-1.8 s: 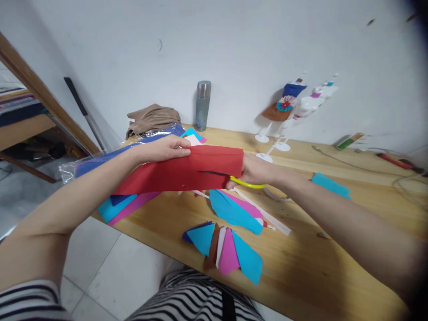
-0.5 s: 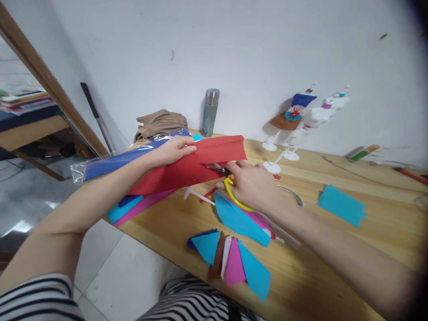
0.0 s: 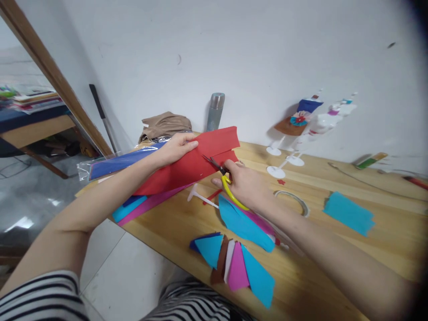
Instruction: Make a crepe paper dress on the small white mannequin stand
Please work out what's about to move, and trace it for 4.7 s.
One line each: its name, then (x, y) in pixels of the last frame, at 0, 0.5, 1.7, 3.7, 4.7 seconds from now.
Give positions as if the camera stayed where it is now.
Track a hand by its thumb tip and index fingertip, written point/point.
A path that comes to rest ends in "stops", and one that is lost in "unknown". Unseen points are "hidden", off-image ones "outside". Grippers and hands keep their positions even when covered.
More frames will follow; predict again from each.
long red crepe paper sheet: (173, 173) (170, 173) (170, 177) hidden (148, 172)
scissors with yellow and red handles: (224, 174) (218, 170) (220, 167) (279, 184) (389, 238)
small red crepe paper piece: hidden hidden hidden (198, 163) (249, 166)
right hand: (215, 177)/(222, 173) (206, 169)/(220, 176) (209, 163)/(223, 180) (262, 186)/(278, 198) (285, 196)/(283, 184)

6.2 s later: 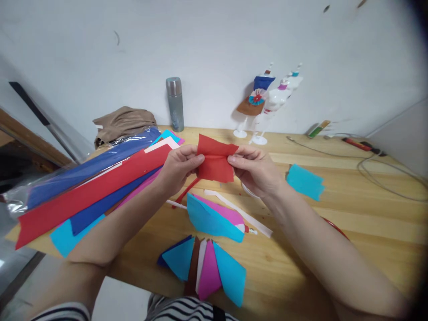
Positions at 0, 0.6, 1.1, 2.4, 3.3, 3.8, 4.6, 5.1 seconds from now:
small red crepe paper piece: (216, 159) (218, 162) (220, 172) (216, 174) (212, 174) (213, 164) (215, 168) (209, 174)
left hand: (212, 156)/(208, 157) (211, 158)/(213, 156) (210, 161)/(216, 158) (201, 148)/(209, 154) (209, 150)/(212, 173) (214, 157)/(212, 164) (212, 161)/(211, 159) (205, 149)/(209, 154)
right hand: (223, 159)/(225, 154) (226, 155)/(227, 152) (228, 161)/(231, 158) (227, 165)/(222, 169) (216, 169)/(221, 167) (217, 159)/(229, 172) (222, 163)/(224, 160) (226, 165)/(219, 168)

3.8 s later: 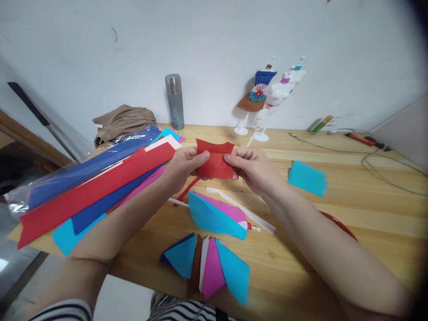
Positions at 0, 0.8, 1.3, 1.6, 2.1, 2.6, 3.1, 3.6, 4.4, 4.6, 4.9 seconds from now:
small red crepe paper piece: (215, 160) (217, 164) (211, 170) (211, 169) (213, 170) (216, 163) (207, 159) (213, 164) (211, 167) (216, 162) (217, 159)
left hand: (215, 153)/(213, 161) (214, 157)/(212, 156) (206, 146)/(210, 150) (219, 164)/(208, 163) (217, 161)/(208, 168) (216, 165)/(211, 164) (214, 157)/(213, 160) (221, 171)/(216, 167) (206, 163)/(200, 167) (210, 157)/(204, 158) (217, 166)/(211, 167)
right hand: (218, 155)/(231, 168) (224, 159)/(226, 157) (228, 162)/(221, 165) (221, 158)/(216, 156) (213, 162)/(222, 165) (219, 154)/(227, 159) (220, 152)/(219, 159) (215, 155)/(220, 162) (219, 159)/(222, 162) (220, 157)/(227, 158) (220, 152)/(229, 152)

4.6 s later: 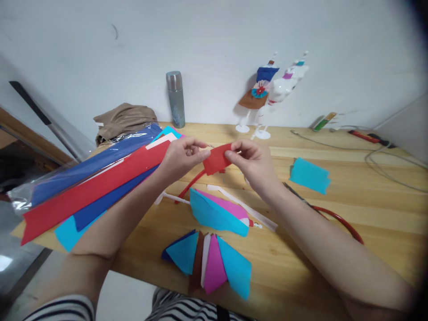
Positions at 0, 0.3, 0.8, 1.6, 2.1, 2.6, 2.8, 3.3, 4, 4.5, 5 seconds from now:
small red crepe paper piece: (217, 159) (219, 155) (216, 140) (217, 158) (218, 156) (215, 163) (214, 163) (212, 161) (215, 167) (214, 168) (215, 172)
left hand: (211, 154)/(206, 154) (218, 162)/(212, 163) (217, 153)/(210, 152) (218, 156)/(206, 155) (212, 153)/(205, 149) (209, 150)/(210, 147) (209, 150)/(209, 147) (210, 153)/(210, 151) (204, 156)/(215, 155) (206, 154)/(215, 154) (222, 154)/(208, 169)
right hand: (221, 153)/(229, 155) (222, 148)/(230, 148) (221, 153)/(227, 146) (225, 158)/(225, 154) (219, 151)/(223, 151) (226, 157)/(226, 150) (226, 159)/(224, 156) (219, 158)/(217, 152) (216, 153)/(222, 163) (214, 156)/(220, 166) (216, 154)/(230, 170)

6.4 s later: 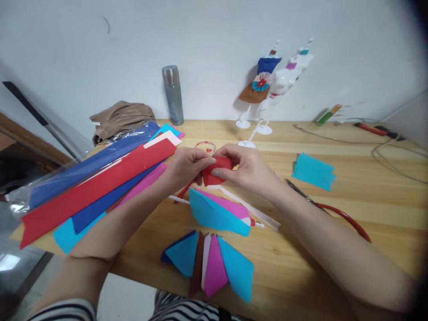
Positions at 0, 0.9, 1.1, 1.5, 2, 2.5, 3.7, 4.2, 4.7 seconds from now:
small red crepe paper piece: (215, 169) (218, 167) (217, 173) (218, 172) (218, 164) (220, 161) (215, 158) stops
left hand: (216, 160)/(209, 173) (219, 155)/(207, 166) (217, 162)/(208, 171) (221, 165)/(214, 168) (222, 163)/(216, 164) (222, 159)/(214, 163) (223, 163)/(222, 161) (224, 164)/(220, 163) (227, 166)/(217, 164)
right hand: (212, 168)/(213, 164) (227, 150)/(230, 147) (219, 157)/(217, 152) (212, 158)/(221, 164) (219, 146)/(227, 157) (215, 148)/(227, 156) (215, 156)/(223, 159) stops

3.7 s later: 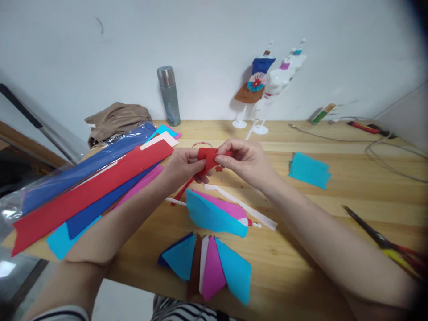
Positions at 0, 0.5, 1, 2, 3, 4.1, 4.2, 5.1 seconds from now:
left hand: (219, 164)/(218, 162) (220, 165)/(216, 164) (222, 167)/(213, 166) (219, 169)/(211, 162) (216, 165)/(211, 167) (215, 168)/(208, 171) (217, 168)/(210, 171) (220, 167)/(212, 171)
right hand: (210, 158)/(219, 161) (208, 157)/(218, 160) (210, 159)/(218, 159) (214, 162)/(220, 160) (207, 163)/(219, 156) (219, 158)/(211, 137) (217, 165)/(208, 143) (210, 157)/(218, 156)

